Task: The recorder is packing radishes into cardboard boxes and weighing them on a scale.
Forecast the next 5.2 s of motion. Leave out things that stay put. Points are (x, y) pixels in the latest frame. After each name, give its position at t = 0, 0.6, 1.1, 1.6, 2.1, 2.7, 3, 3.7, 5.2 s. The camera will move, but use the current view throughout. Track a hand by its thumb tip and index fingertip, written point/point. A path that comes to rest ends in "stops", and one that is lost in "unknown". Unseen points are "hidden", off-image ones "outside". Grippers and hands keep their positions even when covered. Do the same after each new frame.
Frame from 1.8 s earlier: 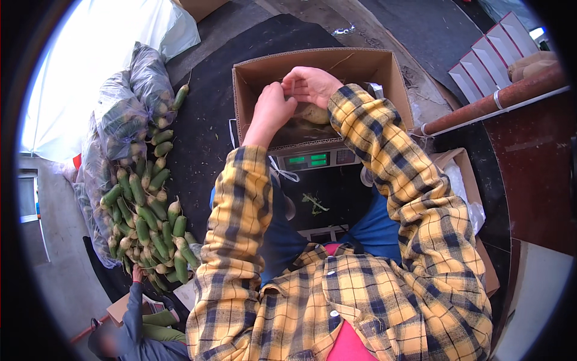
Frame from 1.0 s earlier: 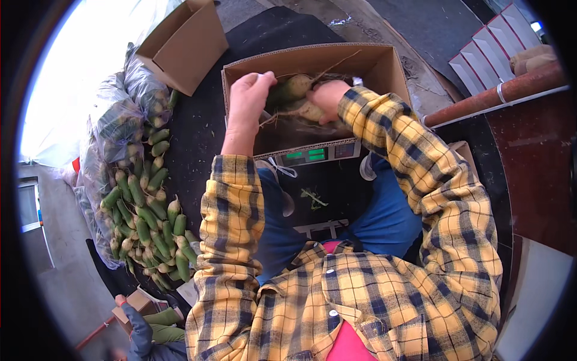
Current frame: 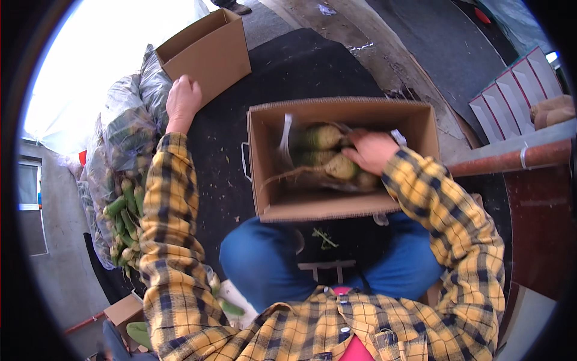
empty cardboard box: (206, 58) (213, 58) (210, 38) (432, 146) (428, 145) (494, 254) (503, 302) (481, 277) (475, 255)
clear plastic bag of radishes: (334, 158) (317, 166) (352, 152) stops
left hand: (195, 78)/(189, 77) (194, 89)/(191, 85) (143, 116)/(139, 108) (409, 143)/(427, 138) (423, 149)/(440, 132) (437, 140)/(463, 130) (366, 146)/(382, 135) (337, 174)/(347, 166) (336, 181)/(343, 172)
right hand: (346, 149)/(354, 138) (345, 169)/(353, 145) (456, 155)/(456, 137) (530, 244)/(535, 228) (497, 283)/(535, 282) (518, 284)/(530, 287) (516, 322)/(526, 330) (455, 274)/(460, 276) (421, 253)/(429, 248)

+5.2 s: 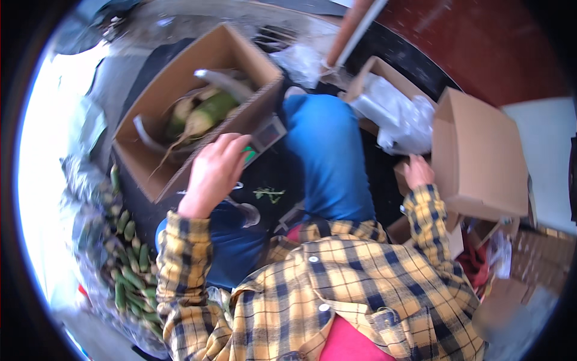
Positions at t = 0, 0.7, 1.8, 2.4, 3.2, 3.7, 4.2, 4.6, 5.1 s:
clear plastic bag of radishes: (197, 116) (197, 116) (189, 130) (189, 131) (185, 123) (182, 126) (195, 120) (228, 99) (202, 102)
long green radish with long root: (210, 114) (210, 114) (196, 126) (187, 123) (187, 123) (187, 123) (200, 115) (153, 133) (129, 293)
left hand: (246, 156)/(247, 140) (137, 127)/(127, 134) (129, 125)/(140, 132) (141, 121)/(141, 132) (85, 153)/(93, 147) (102, 131)/(110, 131) (185, 132)/(182, 133) (140, 139)/(138, 132) (144, 317)/(143, 318)
right hand: (406, 166)/(412, 156) (218, 69)/(228, 45) (208, 115)/(205, 106) (186, 102)/(176, 76) (214, 43)/(223, 35) (205, 105)/(220, 80) (198, 76)/(203, 79) (209, 40)/(210, 47) (219, 42)/(222, 46)

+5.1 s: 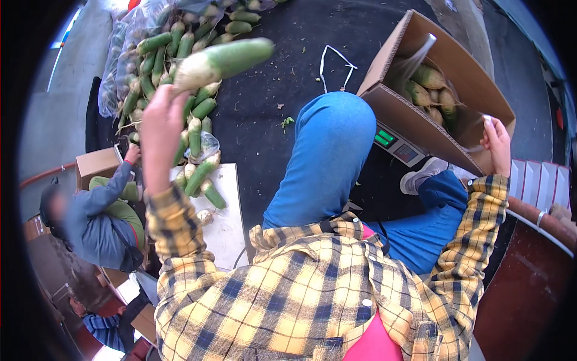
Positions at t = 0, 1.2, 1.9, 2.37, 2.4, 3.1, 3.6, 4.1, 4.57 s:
clear plastic bag of radishes: (431, 97) (497, 103) (454, 106) (452, 117) (452, 119) (444, 100) stops
long green radish with long root: (224, 61) (222, 87) stops
green radish with white end: (195, 137) (187, 143) (216, 102) (477, 74) (479, 82) (460, 109) stops
left hand: (188, 91)/(182, 89) (192, 157)/(180, 157) (218, 118)/(233, 108) (453, 112)/(467, 91) (457, 114)/(469, 94) (453, 74)/(445, 58) (416, 24)/(398, 0) (423, 39)/(393, 21) (422, 40)/(395, 7)
right hand: (491, 121)/(485, 119) (510, 136)/(509, 137) (500, 130)/(498, 128) (503, 136)/(497, 129) (502, 135)/(496, 128) (493, 118)/(485, 113) (514, 128)/(511, 120) (513, 124)/(508, 118) (510, 124)/(507, 118)

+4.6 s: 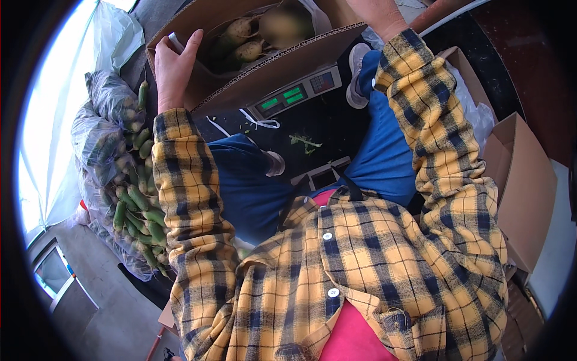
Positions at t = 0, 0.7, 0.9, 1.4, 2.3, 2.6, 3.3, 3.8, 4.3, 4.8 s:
clear plastic bag of radishes: (261, 40) (261, 40) (251, 44) (242, 41) (248, 50) (256, 53) (260, 47) (257, 49) (264, 55) (266, 59)
left hand: (200, 33)/(168, 39) (198, 34)/(163, 36) (192, 47)/(179, 53) (195, 13)/(199, 29) outside outside/(266, 12) (261, 43)/(252, 50) (218, 20)/(218, 20) (215, 23)/(223, 22) (224, 17)/(237, 24)
right hand: outside outside (279, 3)/outside outside/(253, 9) outside/(221, 9) outside/(222, 29) (277, 35)/(281, 31) (274, 46)/(277, 45) (248, 28)/(244, 37) (254, 34)/(239, 34)

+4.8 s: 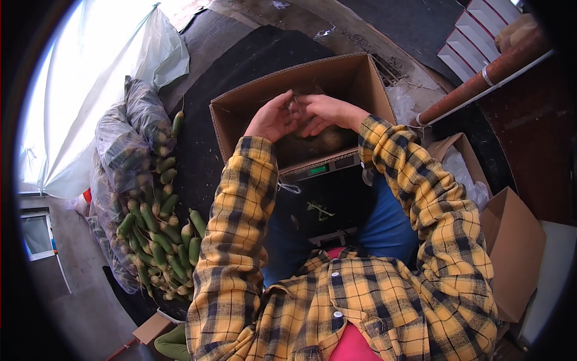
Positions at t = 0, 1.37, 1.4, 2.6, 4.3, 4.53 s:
open cardboard box with radishes: (302, 114) (302, 114) (302, 114) (302, 114) (299, 131) (273, 151)
clear plastic bag of radishes: (311, 134) (291, 124) (291, 124) (291, 124) (289, 140) (271, 153)
left hand: (286, 91)/(295, 100) (266, 91)/(260, 86) (259, 97)/(253, 90) (239, 184)/(222, 173) (234, 137)/(228, 149) (203, 163)/(204, 171)
right hand: (307, 112)/(293, 108) (319, 110)/(313, 96) (323, 104)/(317, 90) (391, 128)/(384, 131) (392, 76)/(394, 84) (370, 70)/(375, 76)

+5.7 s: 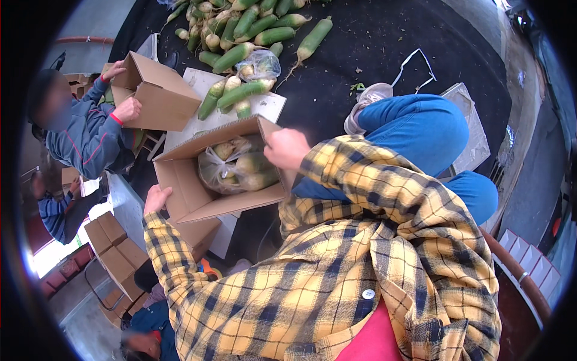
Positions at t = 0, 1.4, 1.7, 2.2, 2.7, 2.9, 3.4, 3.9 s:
open cardboard box with radishes: (221, 170) (255, 180) stops
empty cardboard box: (437, 360) (437, 360) (437, 360) (437, 360) (383, 357) outside outside (537, 192)
left hand: (169, 189)/(171, 191) (445, 113)/(453, 90) (479, 151)/(480, 137) (480, 170)/(481, 158) (464, 171)/(466, 164) (451, 179)/(453, 172) stops
right hand: (271, 148)/(277, 149) (493, 235)/(503, 231) (490, 242)/(497, 240) (450, 305)/(450, 300) (407, 353)/(401, 352) outside outside (524, 216)/(529, 211)

